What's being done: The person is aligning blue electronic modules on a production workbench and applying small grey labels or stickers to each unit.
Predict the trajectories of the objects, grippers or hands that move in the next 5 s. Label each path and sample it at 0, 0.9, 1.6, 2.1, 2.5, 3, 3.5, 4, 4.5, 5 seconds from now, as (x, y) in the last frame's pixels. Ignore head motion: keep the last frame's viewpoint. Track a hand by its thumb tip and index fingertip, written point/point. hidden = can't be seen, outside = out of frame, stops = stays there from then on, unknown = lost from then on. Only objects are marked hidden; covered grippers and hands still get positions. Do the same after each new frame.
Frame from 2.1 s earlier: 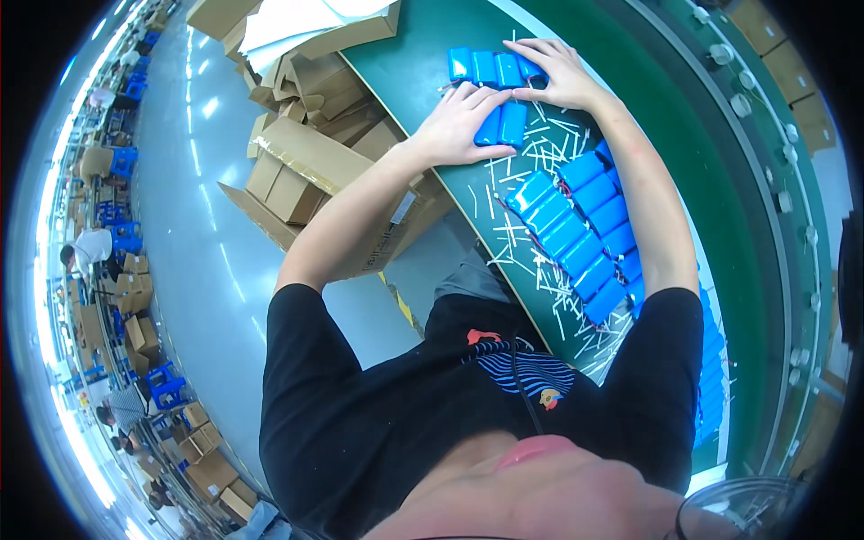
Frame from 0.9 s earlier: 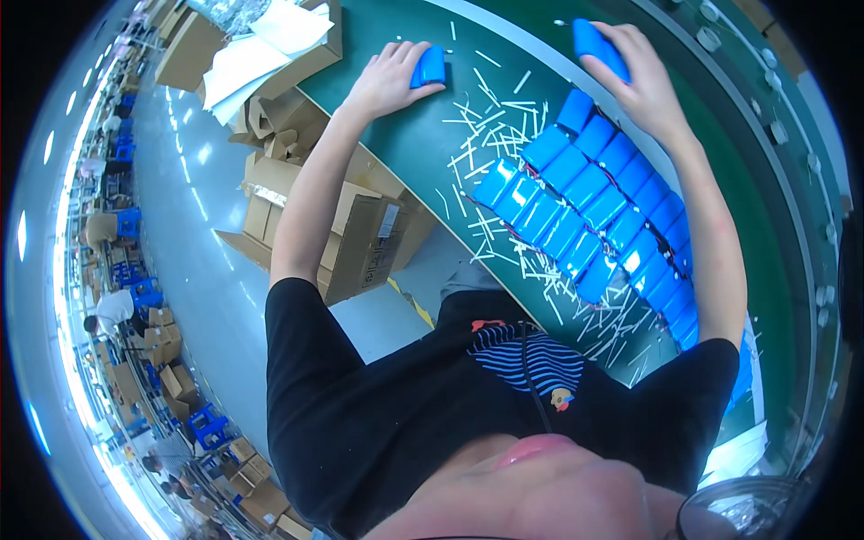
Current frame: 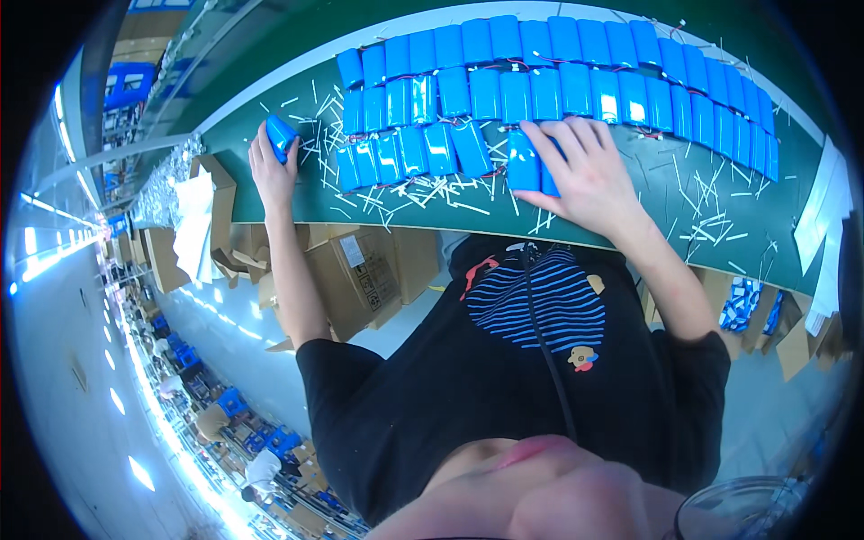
bunch of three blue battery packs: (281, 136) (559, 137) (536, 154) stops
bunch of four blue battery packs: (543, 162) (638, 163) (682, 171) (646, 161) (655, 162) stops
cardboard box with white sheets: (205, 216) (205, 216) (205, 216) (205, 216) (199, 241) (231, 181) (279, 132) (254, 136) (243, 142) (203, 193)
left hand: (295, 138)/(268, 120) (605, 173)/(645, 137) (669, 226)/(700, 173) (372, 167)/(342, 140) (239, 178)/(227, 177) (267, 131)/(260, 120) (288, 116)/(286, 77) (269, 132)/(257, 115) (292, 118)/(274, 115) (229, 138)/(221, 141)
right hand: (527, 182)/(526, 120) (748, 220)/(738, 190) (682, 219)/(704, 178) (668, 194)/(687, 149) (729, 174)/(726, 144) (738, 174)/(732, 149) (743, 177)/(738, 155) (733, 167)/(728, 151) stops

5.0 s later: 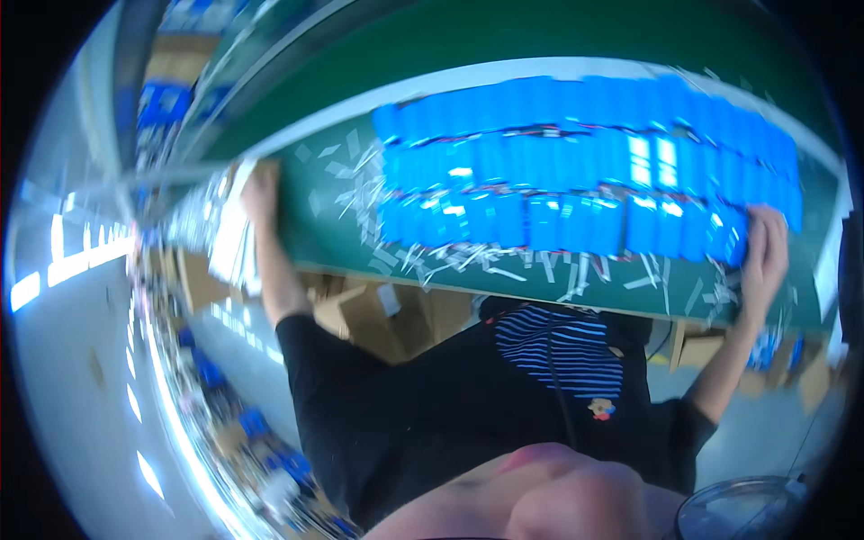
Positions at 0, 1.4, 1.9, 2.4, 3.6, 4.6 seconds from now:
cardboard box with white sheets: (240, 223) (248, 203) stops
white label backing sheet: hidden (575, 84) (506, 156) (463, 82) (475, 112) (488, 125)
left hand: (268, 172)/(260, 173) (312, 97)/(323, 80) (471, 138)/(474, 107) (419, 81)/(424, 83) (462, 147)/(461, 107) (433, 123)/(454, 85)
right hand: (755, 224)/(749, 210) (686, 176)/(712, 87) (573, 177)/(560, 81) (458, 137)/(468, 120) (515, 149)/(512, 110) (480, 168)/(480, 157)

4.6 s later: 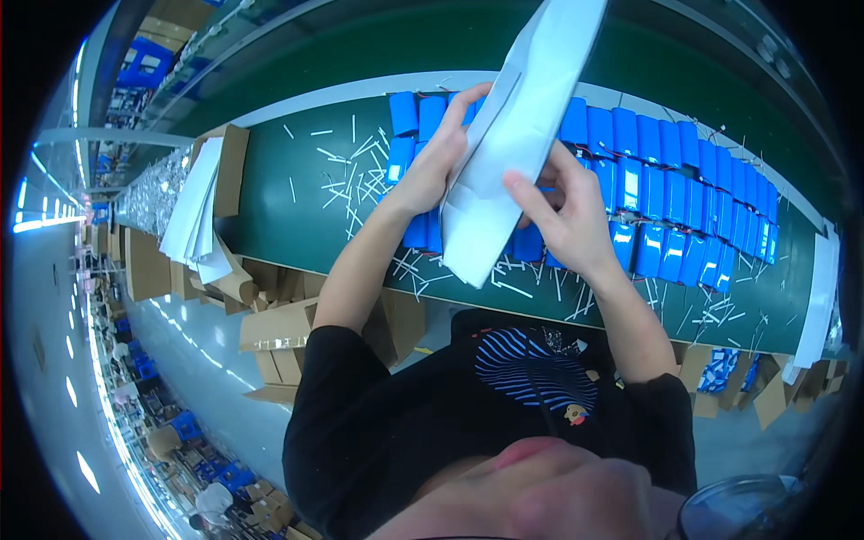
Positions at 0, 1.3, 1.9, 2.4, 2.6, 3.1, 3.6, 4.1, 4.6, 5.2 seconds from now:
white label backing sheet: (520, 135) (566, 133) (558, 145) (586, 143) (641, 147) (808, 206) (199, 197) stops
small grey label: hidden hidden hidden (477, 124) (477, 124) (477, 124) (477, 124) (475, 125) (472, 125) (490, 76)
small grey label: hidden hidden hidden (474, 139) (474, 139) (474, 139) (474, 139) (472, 140) (469, 141) (483, 87)
small grey label: hidden hidden hidden (471, 156) (471, 156) (471, 156) (471, 156) (468, 155) (466, 155) (480, 97)
small grey label: hidden hidden hidden (449, 7) (353, 19) (344, 30) (334, 37) (326, 44) (336, 38) (354, 29)
small grey label: hidden hidden hidden hidden hidden (369, 40) (359, 45) (349, 51) (372, 51) (411, 54)
left hand: (470, 120)/(484, 89) (517, 122)/(544, 86) (501, 95)/(532, 61) (470, 65)/(447, 9) (402, 54)/(348, 14) (330, 47)/(354, 22) (306, 66)/(320, 40) (342, 63)/(341, 42) (311, 66)/(329, 39) (399, 65)/(375, 20)
right hand: (513, 177)/(509, 167) (575, 154)/(560, 154) (583, 154)/(567, 154) (610, 146)/(597, 121) (689, 157)/(692, 120) (810, 243)/(822, 232) (181, 157)/(162, 178) (202, 171)/(199, 173) (493, 115)/(490, 90) (508, 84)/(514, 68)

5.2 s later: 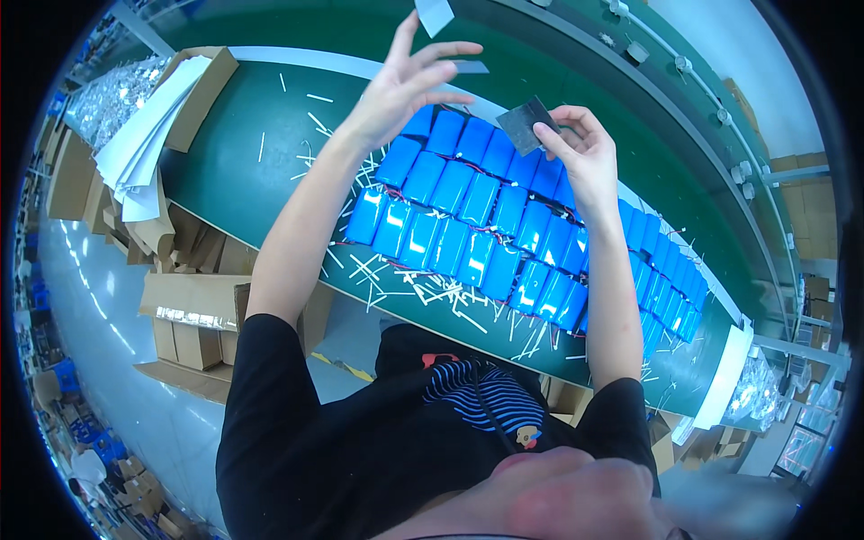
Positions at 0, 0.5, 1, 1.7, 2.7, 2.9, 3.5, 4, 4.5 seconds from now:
small grey label: (531, 121) (539, 117) (544, 118) (567, 114) (367, 199) (361, 211) (370, 220) stops
small grey label: (521, 128) (517, 125) (518, 127) (503, 108) (449, 30) (453, 29) (465, 31) hidden hidden
small grey label: (516, 136) (496, 141) (497, 138) (480, 125) (430, 53) (435, 52) (441, 58) (420, 63) (428, 59)
small grey label: (433, 13) (482, 41) (483, 48) (468, 47) hidden hidden hidden hidden hidden
small grey label: (468, 66) (486, 95) (489, 98) (463, 89) (413, 29) (424, 22) hidden hidden hidden
left hand: (458, 71)/(451, 17) (499, 117)/(475, 41) (499, 124)/(474, 47) (481, 107)/(458, 45) (424, 40)/(405, 5) (434, 39)/(417, 2) (444, 56)/(428, 5) (419, 46)/(401, 7) (415, 45)/(405, 5)
right hand: (534, 134)/(543, 122) (542, 124)/(540, 115) (542, 129)/(537, 122) (569, 134)/(560, 119) (380, 194)/(380, 185) (379, 196)/(378, 192) (381, 190)/(381, 194) (378, 203)/(378, 192) (380, 200)/(365, 184)

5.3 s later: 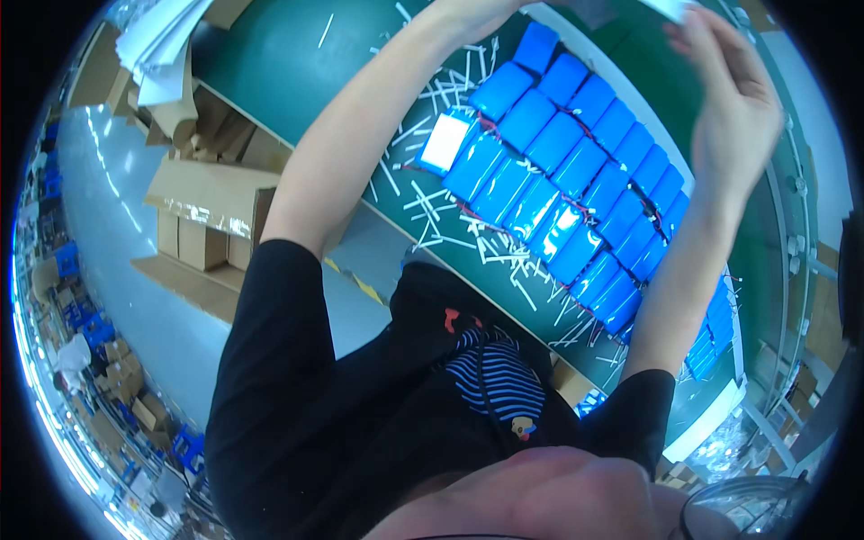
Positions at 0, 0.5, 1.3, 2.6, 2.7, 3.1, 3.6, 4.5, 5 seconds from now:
small grey label: (667, 8) (475, 173) (469, 164) stops
small grey label: (591, 11) hidden hidden (495, 196) stops
small grey label: hidden hidden hidden hidden hidden hidden hidden (609, 103) (533, 243)
left hand: outside outside outside outside outside outside (561, 33)/outside outside unknown
right hand: (697, 30)/(694, 20) (493, 164)/(486, 146) (474, 138)/(486, 124) (504, 171)/(507, 163) (504, 171)/(506, 164) (503, 160)/(509, 151) (613, 71)/(602, 78) (641, 114)/(641, 93) (550, 265)/(544, 240)

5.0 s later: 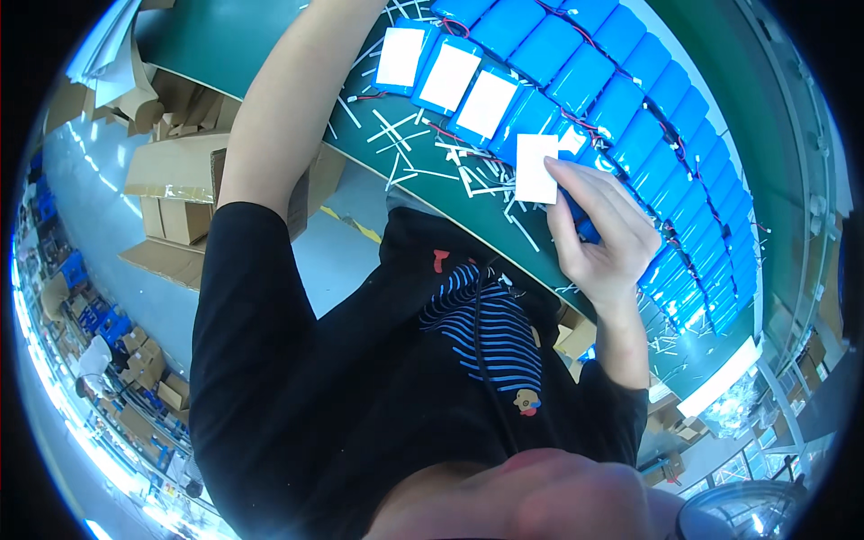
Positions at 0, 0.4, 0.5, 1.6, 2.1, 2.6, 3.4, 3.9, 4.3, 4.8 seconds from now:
small grey label: (537, 169) (539, 139) (530, 157) (537, 126) (527, 130) stops
small grey label: hidden hidden hidden hidden hidden hidden (704, 73) (568, 170) (565, 162) (570, 156)
right hand: (559, 197)/(551, 166) (530, 179)/(545, 153) (527, 182)/(546, 158) (527, 157)/(548, 147) (524, 158)/(530, 148) (589, 206)/(600, 182) (695, 168)/(689, 142) (562, 148)/(569, 140) (554, 145)/(563, 132) (548, 142)/(564, 117)

